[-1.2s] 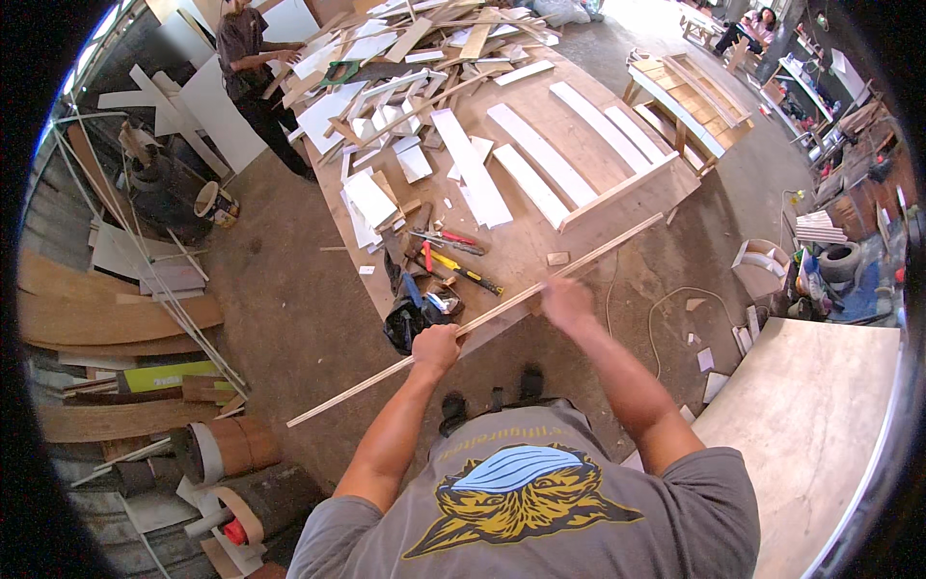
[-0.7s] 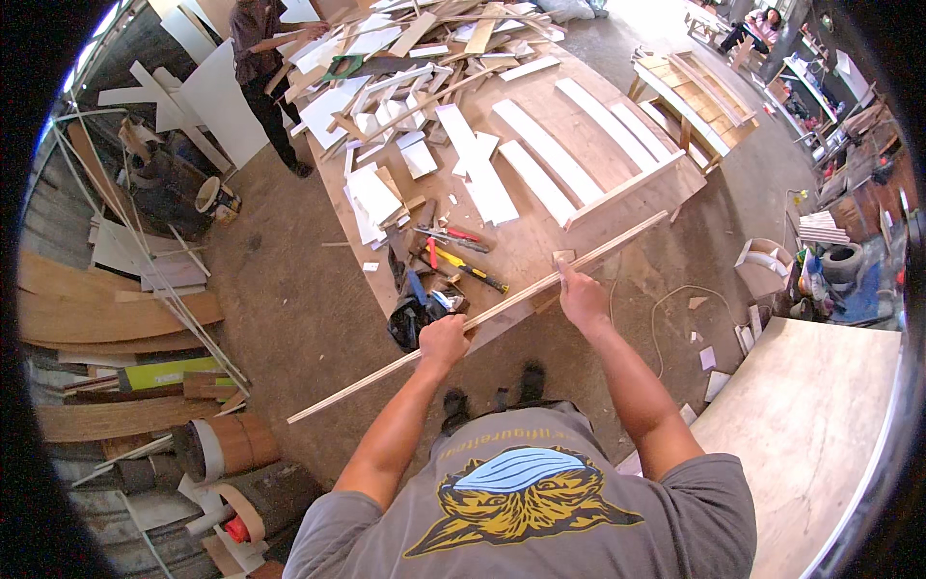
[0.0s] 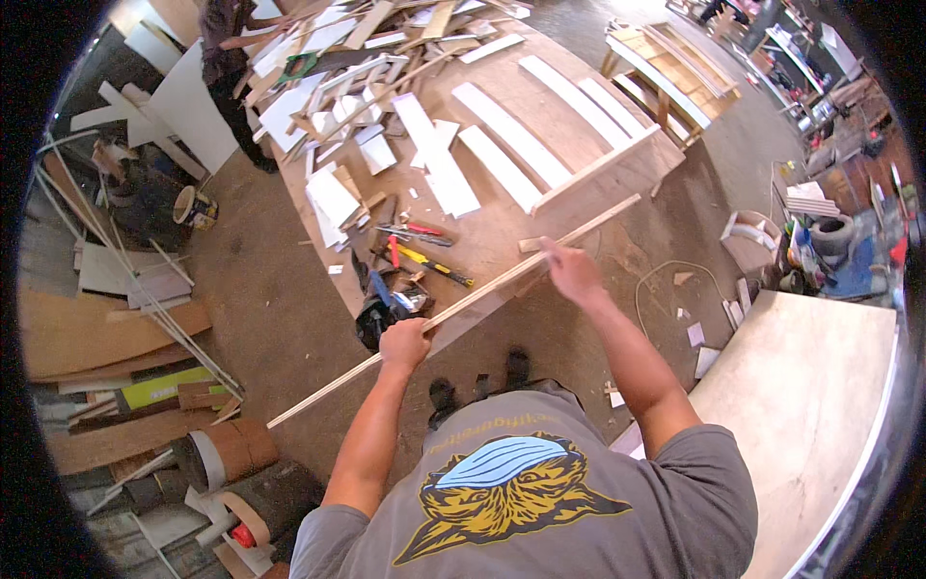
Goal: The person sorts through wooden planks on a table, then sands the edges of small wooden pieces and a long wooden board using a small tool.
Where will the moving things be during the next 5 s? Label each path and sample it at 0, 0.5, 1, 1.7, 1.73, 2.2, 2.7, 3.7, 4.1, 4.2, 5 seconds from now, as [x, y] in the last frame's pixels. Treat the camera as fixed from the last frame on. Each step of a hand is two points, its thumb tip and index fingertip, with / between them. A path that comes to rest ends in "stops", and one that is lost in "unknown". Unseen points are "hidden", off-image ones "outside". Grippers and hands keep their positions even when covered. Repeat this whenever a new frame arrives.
small sanding tool: [547, 248] [619, 210] [602, 221] [584, 231] [588, 228] [607, 217] [639, 209] [613, 217] [597, 225] [629, 214] [634, 211]
right hand: [562, 250]/[555, 241] [613, 219]/[608, 205] [609, 222]/[607, 208] [591, 232]/[587, 216] [589, 234]/[584, 217] [607, 223]/[606, 206] [626, 208]/[626, 193] [617, 217]/[616, 206] [601, 227]/[601, 216] [617, 220]/[617, 209] [626, 216]/[624, 203]

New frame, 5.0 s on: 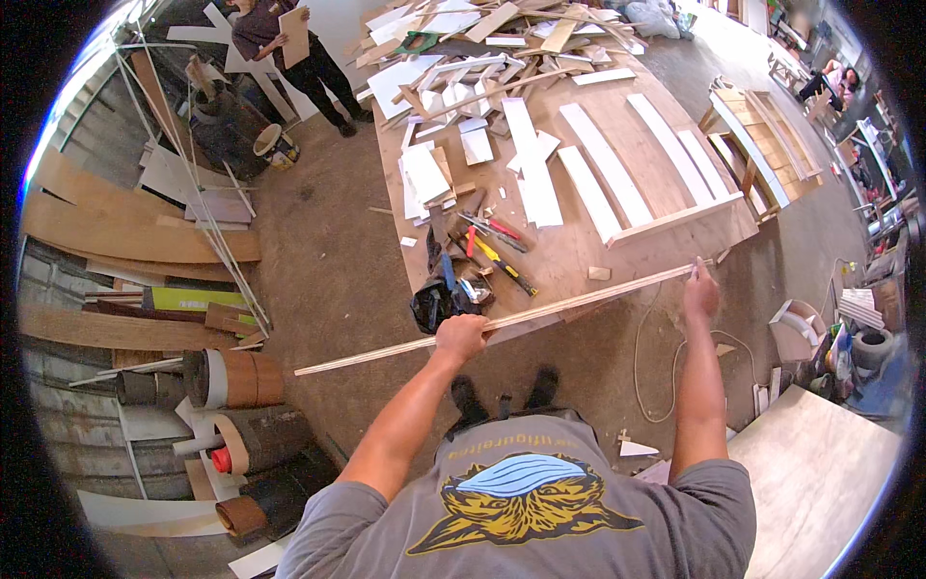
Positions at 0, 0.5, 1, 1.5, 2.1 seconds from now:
long thin wooden strip: [506, 321] [512, 317] [512, 317] [493, 318] [481, 325]
small sanding tool: [699, 268] [683, 269] [624, 285] [552, 303] [499, 323]
left hand: [487, 334]/[485, 327] [483, 334]/[485, 328] [482, 334]/[483, 329] [481, 330]/[473, 322] [419, 346]/[413, 343]
right hand: [691, 270]/[692, 257] [688, 270]/[688, 257] [628, 289]/[631, 275] [552, 307]/[554, 292] [490, 329]/[494, 316]

